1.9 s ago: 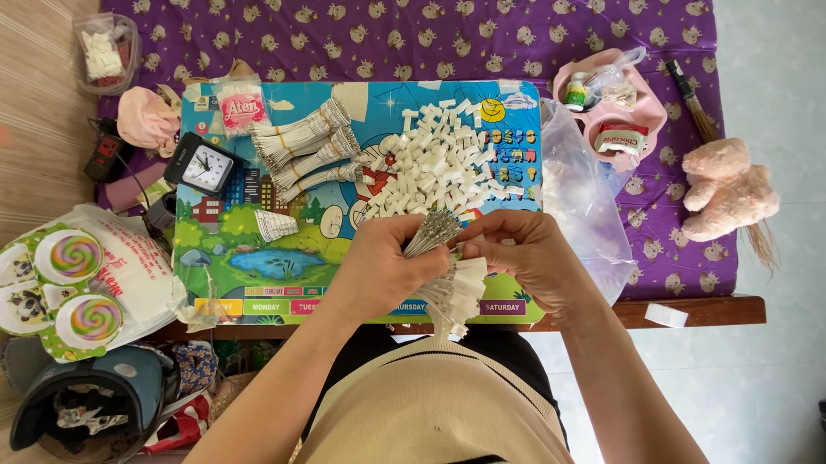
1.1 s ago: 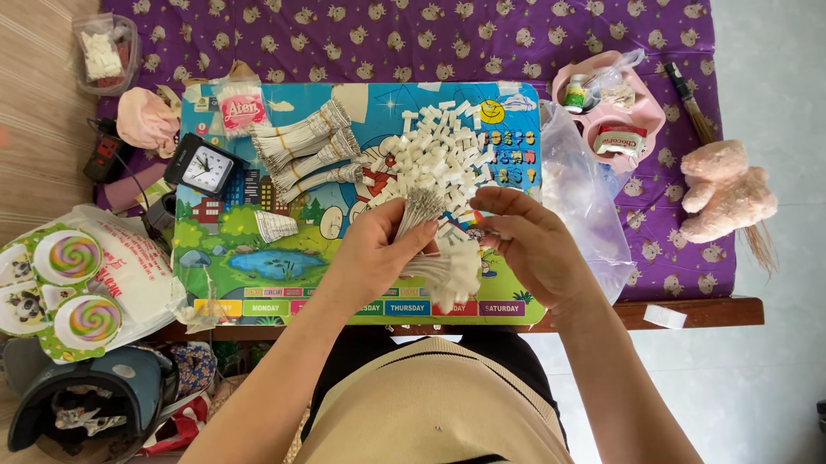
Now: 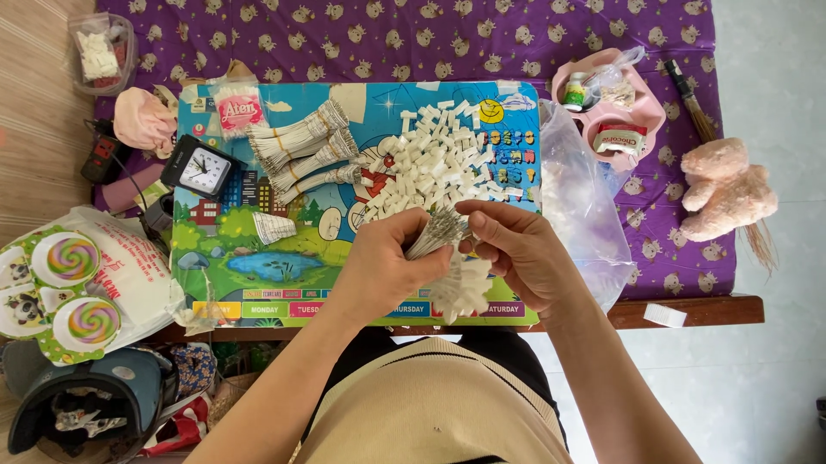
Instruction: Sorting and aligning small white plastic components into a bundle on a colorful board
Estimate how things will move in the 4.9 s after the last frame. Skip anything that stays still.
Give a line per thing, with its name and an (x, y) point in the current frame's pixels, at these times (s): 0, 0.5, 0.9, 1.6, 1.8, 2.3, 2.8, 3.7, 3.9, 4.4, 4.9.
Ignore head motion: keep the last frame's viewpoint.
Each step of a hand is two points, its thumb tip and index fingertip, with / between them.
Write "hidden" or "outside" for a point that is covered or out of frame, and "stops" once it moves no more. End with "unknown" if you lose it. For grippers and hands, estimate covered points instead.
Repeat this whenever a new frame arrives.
bundle of white wires with metal tips and connectors: (443, 262) (443, 263) (443, 258) (348, 223) (358, 231) (375, 225) (416, 235) (425, 245) (430, 250) stops
handful of small white plastic connectors: hidden hidden hidden hidden hidden (471, 176) (486, 205) (484, 237) (489, 240) (488, 237) (482, 241)
left hand: (453, 250)/(443, 249) (455, 251)/(438, 253) (455, 236)/(439, 246) (347, 203)/(346, 216) (358, 212)/(352, 224) (377, 207)/(369, 199) (416, 219)/(413, 221) (427, 235)/(426, 233) (436, 236)/(431, 236) (434, 233)/(427, 239) (436, 232)/(436, 228)
right hand: (477, 218)/(463, 207) (483, 210)/(477, 214) (466, 209)/(467, 216) (485, 190)/(518, 165) (441, 201)/(462, 171) (465, 181)/(463, 175) (484, 174)/(458, 166) (454, 206)/(441, 213) (463, 202)/(446, 212) (460, 201)/(446, 212) (451, 207)/(439, 217)

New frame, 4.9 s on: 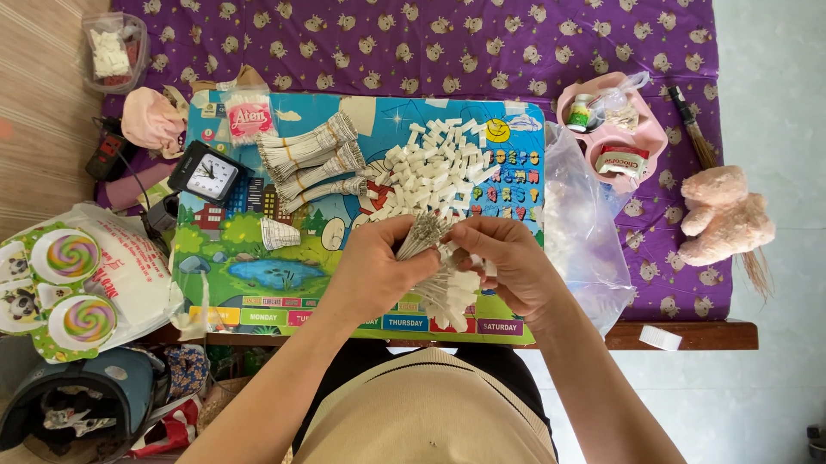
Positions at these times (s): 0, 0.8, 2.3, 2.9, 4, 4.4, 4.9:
bundle of white wires with metal tips and connectors: (436, 268) (435, 265) (442, 275) (441, 281) (452, 276) stops
handful of small white plastic connectors: (485, 264) (501, 256) (502, 272) hidden (508, 260) (509, 258) (512, 280)
left hand: (441, 254)/(441, 250) (433, 243)/(436, 240) (437, 251)/(436, 254) (440, 255)/(442, 256) (450, 271)/(447, 269) (455, 283)/(457, 273) (452, 265)/(447, 262)
right hand: (457, 229)/(444, 238) (501, 220)/(476, 217) (483, 233)/(463, 230) (467, 248)/(448, 245) (492, 238)/(476, 217) (483, 240)/(472, 213) (487, 231)/(470, 233)

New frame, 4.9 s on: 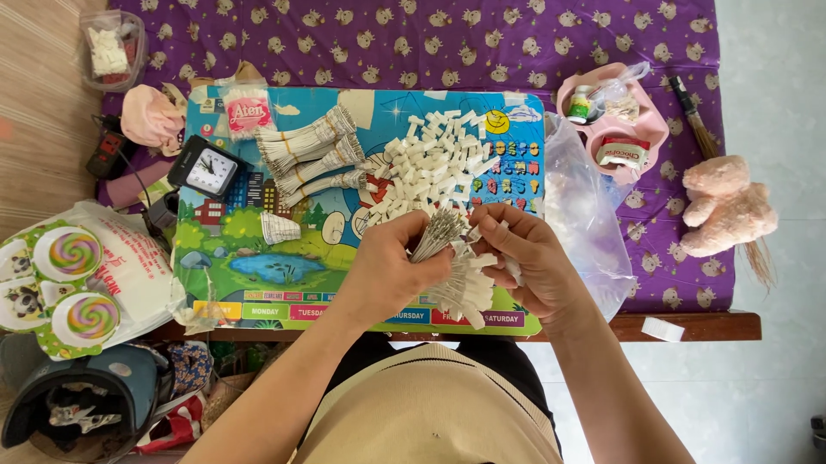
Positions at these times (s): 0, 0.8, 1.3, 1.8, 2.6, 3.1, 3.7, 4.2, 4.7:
left hand: (450, 252)/(446, 249) (447, 250)/(439, 253) (444, 246)/(437, 251) (455, 247)/(447, 247) (451, 240)/(453, 237) (447, 251)/(440, 252) (450, 256)/(437, 257) (449, 253)/(437, 256) (454, 234)/(441, 256)
right hand: (485, 218)/(469, 221) (478, 221)/(471, 228) (476, 222)/(466, 226) (473, 227)/(460, 230) (474, 231)/(463, 232) (516, 231)/(473, 201) (493, 234)/(474, 213) (485, 226)/(479, 231) (473, 219)/(469, 227)

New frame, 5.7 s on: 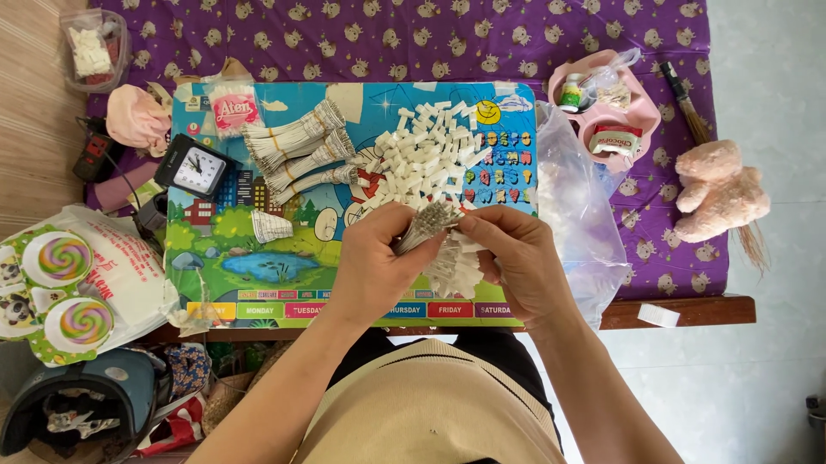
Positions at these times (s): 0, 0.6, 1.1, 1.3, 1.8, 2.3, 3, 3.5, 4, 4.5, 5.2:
bundle of white wires with metal tips and connectors: (441, 247) (433, 263) (432, 254) (436, 254) (433, 256) (431, 253) (430, 252) (438, 263) (440, 269) (440, 270) (436, 265)
left hand: (447, 229)/(417, 254) (433, 243)/(423, 252) (436, 234)/(428, 240) (439, 240)/(429, 242) (437, 234)/(425, 243) (429, 232)/(434, 232) (432, 230)/(431, 229) (440, 247)/(439, 247) (446, 251)/(442, 253) (445, 258)/(440, 256) (445, 241)/(453, 238)
right hand: (467, 222)/(462, 224) (490, 224)/(474, 205) (484, 220)/(467, 198) (483, 217)/(477, 190) (475, 221)/(470, 203) (462, 226)/(463, 212) (459, 223)/(460, 208) (494, 222)/(482, 201) (472, 234)/(482, 227) (479, 223)/(466, 209) (459, 226)/(457, 219)

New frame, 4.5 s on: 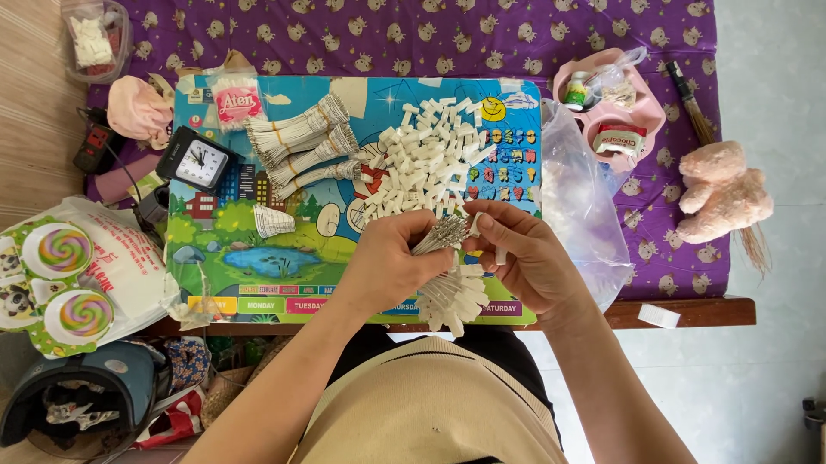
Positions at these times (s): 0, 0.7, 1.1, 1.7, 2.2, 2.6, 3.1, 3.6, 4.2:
bundle of white wires with metal tips and connectors: (445, 268) (441, 263) (434, 256) (443, 261) (447, 267) (446, 264) (443, 265) (363, 227) (359, 243)
handful of small white plastic connectors: (499, 253) (498, 232) (497, 221) (482, 228) (483, 238) (483, 237) hidden hidden hidden
left hand: (450, 256)/(445, 254) (451, 239)/(459, 236) (435, 235)/(438, 232) (446, 244)/(448, 239) (453, 254)/(444, 250) (449, 253)/(440, 249) (449, 253)/(435, 256) (363, 214)/(361, 213) (358, 229)/(360, 225)
right hand: (485, 222)/(472, 206) (464, 224)/(462, 217) (499, 233)/(493, 198) (490, 222)/(468, 207) (493, 213)/(473, 227) (494, 212)/(476, 229) (466, 214)/(456, 230) (472, 225)/(487, 207) (435, 231)/(448, 217)

